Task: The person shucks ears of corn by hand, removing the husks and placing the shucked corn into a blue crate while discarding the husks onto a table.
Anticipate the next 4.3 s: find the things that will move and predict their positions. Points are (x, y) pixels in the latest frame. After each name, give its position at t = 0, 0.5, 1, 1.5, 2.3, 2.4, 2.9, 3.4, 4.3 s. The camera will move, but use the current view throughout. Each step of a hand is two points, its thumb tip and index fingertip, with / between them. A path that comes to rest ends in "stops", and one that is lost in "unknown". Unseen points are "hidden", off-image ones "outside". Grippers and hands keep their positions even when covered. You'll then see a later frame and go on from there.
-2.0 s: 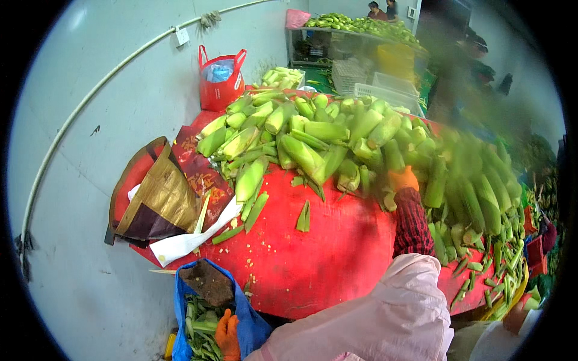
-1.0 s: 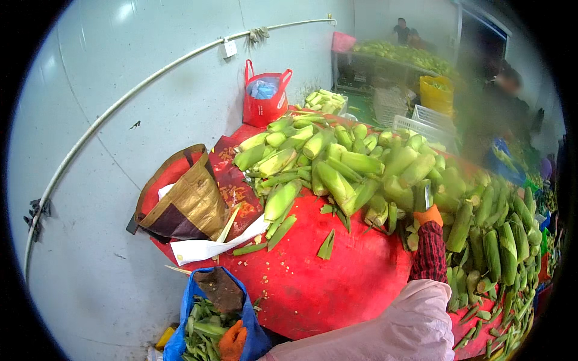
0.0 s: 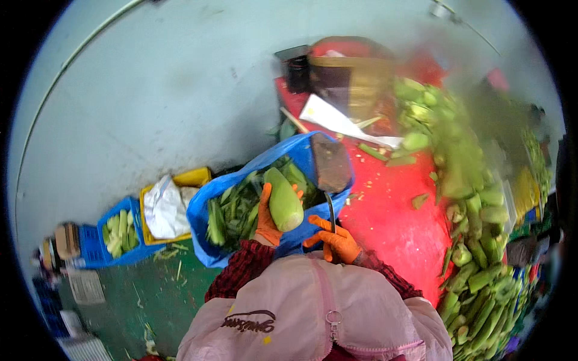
small knife with wooden handle: (331, 217) (282, 224) (278, 217) (281, 209) (284, 195) (290, 195) (297, 199) (309, 175) (289, 178)
ear of corn: (284, 199) (275, 215) (272, 228) (244, 237) (268, 216) (272, 216) (270, 207) (253, 216) (261, 203)
left hand: (266, 186)/(290, 184) (259, 199)/(277, 195) (253, 211)/(272, 207) (222, 226)/(239, 218) (261, 203)/(270, 198) (263, 203)/(274, 199) (262, 203)/(265, 196) (245, 210)/(251, 197) (276, 213)/(252, 181)
right hand: (322, 232)/(314, 216) (295, 223)/(278, 191) (279, 235)/(268, 210) (260, 152)/(261, 159) (277, 216)/(280, 213) (282, 214)/(282, 210) (286, 207)/(283, 204) (296, 187)/(295, 186) (276, 191)/(274, 197)

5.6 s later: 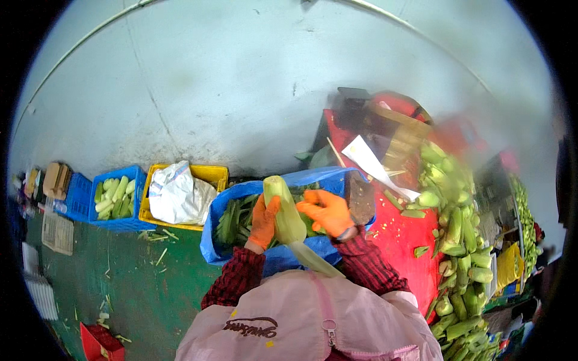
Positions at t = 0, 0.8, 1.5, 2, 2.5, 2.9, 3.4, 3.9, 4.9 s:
small knife with wooden handle: hidden (331, 198) (351, 187) (367, 178) (380, 194) (411, 283) (421, 279) (429, 277) (411, 248)
ear of corn: (284, 210) (292, 211) (282, 182) (320, 195) (335, 209) (379, 280) (328, 351) hidden hidden
ear of corn: hidden hidden hidden hidden hidden (452, 228) (452, 228) (452, 228) (405, 232)
left hand: (276, 199)/(278, 190) (292, 200)/(292, 192) (295, 192)/(270, 156) (303, 222)/(291, 179) (292, 226)/(298, 218) (283, 237)/(291, 208) (292, 220)/(289, 204) (280, 247)/(284, 230) (319, 204)/(316, 193)
right hand: (305, 201)/(308, 200) (323, 207)/(316, 208) (319, 196)/(330, 171) (346, 187)/(336, 169) (365, 194)/(350, 187) (400, 278)/(393, 274) (366, 347)/(363, 346) (424, 272)/(416, 267) (409, 245)/(396, 247)

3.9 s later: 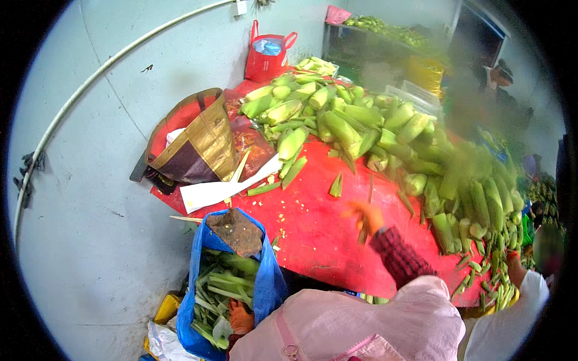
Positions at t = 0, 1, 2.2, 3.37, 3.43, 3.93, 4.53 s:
small knife with wooden handle: (369, 200) (327, 198) hidden hidden hidden hidden hidden
ear of corn: (342, 132) (305, 197) (284, 231) stops
black smartphone: (139, 169) (139, 169) (148, 154) (148, 157) (150, 156) (155, 153) (144, 163)
left hand: (250, 307)/(237, 295) (218, 274)/(208, 267) (157, 159)/(135, 155) (157, 162)/(131, 154) (158, 160)/(133, 153) (160, 153)/(144, 152) (229, 258)/(220, 246)
right hand: (359, 205)/(350, 206) (322, 200)/(316, 210) (293, 251)/(302, 237) (295, 250)/(305, 240) (294, 250)/(304, 240) (295, 249)/(307, 239) (296, 243)/(300, 240)

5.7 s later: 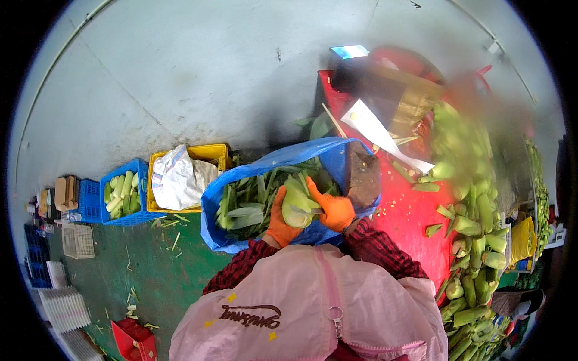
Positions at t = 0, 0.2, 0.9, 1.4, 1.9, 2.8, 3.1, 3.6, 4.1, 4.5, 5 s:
small knife with wooden handle: (312, 210) (309, 203) (310, 196) (310, 192) (326, 195) (330, 184) (336, 183) (371, 217) hidden hidden hidden
ear of corn: (296, 204) (295, 204) (289, 219) (294, 207) (302, 211) (292, 201) (276, 207) (340, 216) (345, 332) (345, 332) hidden
left hand: (279, 189)/(298, 186) (279, 189)/(298, 186) (275, 208)/(299, 206) (294, 195)/(295, 193) (296, 201)/(301, 194) (283, 194)/(292, 187) (259, 197)/(282, 184) (346, 236)/(354, 183) (341, 214)/(352, 200) (342, 212)/(350, 199) (326, 218)/(329, 203)
right hand: (319, 211)/(310, 179) (313, 219)/(307, 191) (340, 160)/(342, 170) (294, 210)/(302, 211) (313, 209)/(314, 206) (320, 207)/(314, 205) (323, 191)/(328, 189) (340, 226)/(354, 198) (357, 339)/(361, 340) (417, 325)/(414, 323) (435, 286)/(444, 288)

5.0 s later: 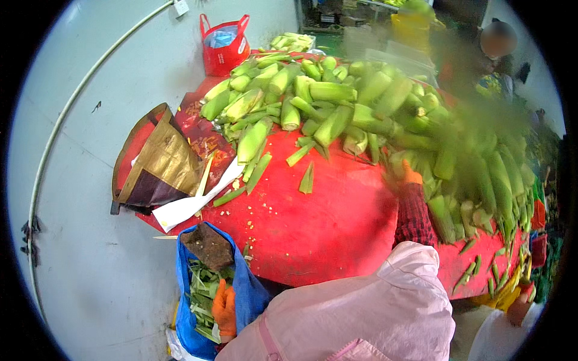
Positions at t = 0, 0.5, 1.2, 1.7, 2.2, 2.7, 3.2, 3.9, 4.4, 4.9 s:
small knife with wooden handle: hidden hidden (238, 287) (221, 326) (213, 338) (211, 324) (209, 311) (215, 291) (206, 275) (245, 279)
ear of corn: (399, 165) (386, 173) (208, 309) (214, 329) (214, 334) (213, 345) (212, 332) (208, 324) (206, 334) (192, 336)
left hand: (233, 296)/(224, 286) (237, 285)/(231, 273) (196, 308)/(199, 293) (202, 325)/(202, 314) (203, 328)/(204, 318) (203, 342)/(209, 322) (203, 322)/(206, 312) (206, 316)/(200, 306) (200, 329)/(201, 314) (210, 329)/(179, 320)
right hand: (391, 176)/(399, 163) (391, 173)/(385, 177) (241, 305)/(232, 300) (225, 318)/(194, 317) (220, 337)/(196, 329) (192, 253)/(201, 253) (216, 326)/(220, 318) (222, 305)/(222, 303) (214, 291)/(216, 288) (200, 323)/(185, 302)

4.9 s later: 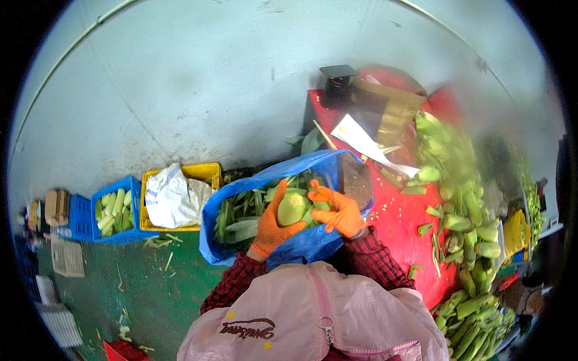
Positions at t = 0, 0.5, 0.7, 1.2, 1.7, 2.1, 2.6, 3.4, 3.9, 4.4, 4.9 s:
small knife with wooden handle: (375, 230) (408, 271) hidden hidden hidden hidden (382, 232) (311, 232) (293, 233) (298, 216) (303, 202)
ear of corn: (293, 208) (377, 276) (366, 334) hidden hidden hidden hidden hidden hidden hidden hidden
ear of corn: hidden hidden (472, 305) (472, 305) (478, 301) (465, 286) (344, 212) (302, 224) (296, 231) (283, 237) (289, 219)
left hand: (304, 222)/(284, 183) (338, 227)/(340, 191) (339, 220)/(345, 198) (339, 212)/(343, 198) (344, 216)/(345, 203) (360, 217)/(361, 206) (326, 196)/(349, 198) (286, 204)/(308, 202) (282, 208)/(305, 207) (270, 220)/(296, 221) (278, 211)/(287, 205)
right hand: (314, 211)/(317, 185) (380, 278)/(389, 259) (369, 327)/(373, 324) (445, 312)/(444, 312) (465, 302)/(468, 316) (450, 288)/(451, 290) (371, 238)/(356, 233) (319, 230)/(314, 201) (302, 238)/(296, 212) (330, 171)/(331, 178) (288, 217)/(292, 218)

